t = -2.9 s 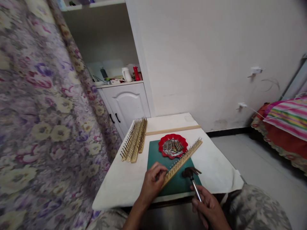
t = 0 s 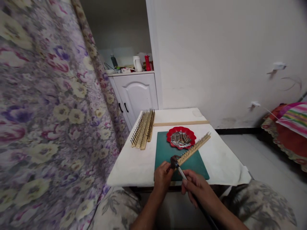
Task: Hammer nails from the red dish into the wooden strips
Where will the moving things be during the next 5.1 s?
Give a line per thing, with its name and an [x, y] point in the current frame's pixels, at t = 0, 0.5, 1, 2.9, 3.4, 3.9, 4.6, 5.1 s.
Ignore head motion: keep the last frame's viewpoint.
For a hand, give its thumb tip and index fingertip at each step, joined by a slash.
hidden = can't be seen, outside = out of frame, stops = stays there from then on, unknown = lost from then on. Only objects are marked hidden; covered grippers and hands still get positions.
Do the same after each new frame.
claw hammer: [184, 178] [184, 177] [190, 178] hidden [198, 181] [199, 186] stops
steel nail: hidden hidden hidden hidden [169, 157] [191, 189] [173, 172] [168, 166]
left hand: [172, 167]/[173, 173] [172, 168]/[172, 173] [172, 168]/[175, 170] [179, 140]/[180, 142] [166, 158]/[167, 161] [187, 192]/[190, 194] [176, 175]/[176, 179] [168, 167]/[170, 169]
right hand: [182, 177]/[177, 175] [181, 177]/[178, 177] [189, 179]/[185, 176] unknown

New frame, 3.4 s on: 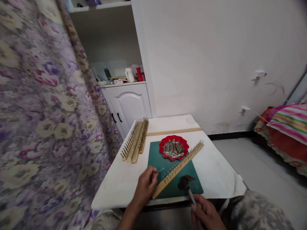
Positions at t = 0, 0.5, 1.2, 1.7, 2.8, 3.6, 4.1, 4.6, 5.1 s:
claw hammer: [192, 197] [193, 204] [193, 204] [194, 204] [192, 204] [169, 197] [170, 194] [188, 198] [195, 197]
steel nail: [161, 171] [185, 207] [165, 188] [160, 182] stops
left hand: [157, 172]/[158, 176] [179, 213]/[183, 214] [167, 193]/[168, 197] [160, 183]/[162, 185] [160, 183]/[163, 184] [159, 184]/[160, 190] [159, 184]/[160, 190] [160, 185]/[162, 184] [157, 168]/[159, 170]
right hand: [190, 202]/[187, 200] [187, 209]/[187, 202] [187, 210]/[187, 200] [189, 210]/[188, 201] [187, 211]/[186, 200] [166, 198]/[163, 194] [166, 196]/[164, 193] [187, 203]/[183, 198] [196, 201]/[191, 200]

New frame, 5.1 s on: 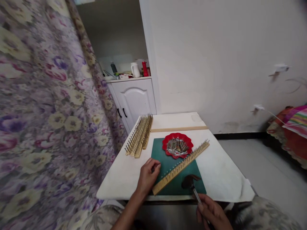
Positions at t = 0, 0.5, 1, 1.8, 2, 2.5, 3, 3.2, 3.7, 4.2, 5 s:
claw hammer: [198, 198] [198, 196] [199, 194] [201, 199] [201, 199] [200, 199] [200, 198] [200, 199] [188, 201] [175, 196] [190, 196]
steel nail: hidden hidden hidden [159, 178] [163, 180] [164, 180] stops
left hand: [159, 165]/[161, 167] [182, 152]/[185, 153] [182, 150]/[183, 151] [159, 179]/[159, 180] [162, 182]/[163, 183] [163, 181]/[165, 183] [164, 182]/[166, 183] stops

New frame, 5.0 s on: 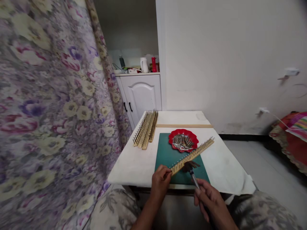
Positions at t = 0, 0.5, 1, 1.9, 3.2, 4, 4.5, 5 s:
claw hammer: [196, 183] [195, 186] [183, 182] [183, 182] hidden hidden [206, 183] [206, 184]
steel nail: hidden hidden hidden hidden hidden hidden [163, 147] [164, 154]
left hand: [170, 172]/[173, 174] [171, 172]/[173, 175] [170, 172]/[172, 177] [170, 173]/[171, 177] [182, 147]/[183, 148] [180, 144]/[182, 145] [160, 149]/[161, 152] [147, 169]/[149, 172]
right hand: [195, 187]/[191, 183] [193, 189]/[188, 185] [181, 184]/[177, 180] [179, 185]/[175, 181] unknown

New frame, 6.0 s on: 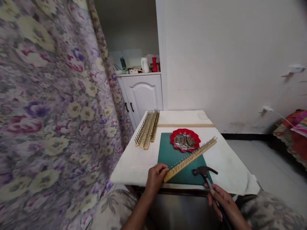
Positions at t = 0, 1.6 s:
claw hammer: [210, 186] [180, 180]
right hand: [210, 189]/[203, 186] [178, 183]/[174, 178]

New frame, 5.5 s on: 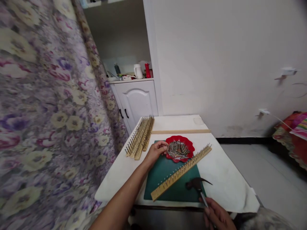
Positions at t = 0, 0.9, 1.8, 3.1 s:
claw hammer: [204, 201] [204, 205] [204, 206] [171, 208]
steel nail: [168, 147] [158, 190] [160, 189] [159, 191]
left hand: [168, 148]/[168, 146] [158, 191]/[159, 194] [160, 190]/[162, 193] [160, 191]/[162, 195]
right hand: [203, 207]/[197, 203] [203, 211]/[199, 203] [202, 211]/[198, 205] [168, 215]/[165, 206]

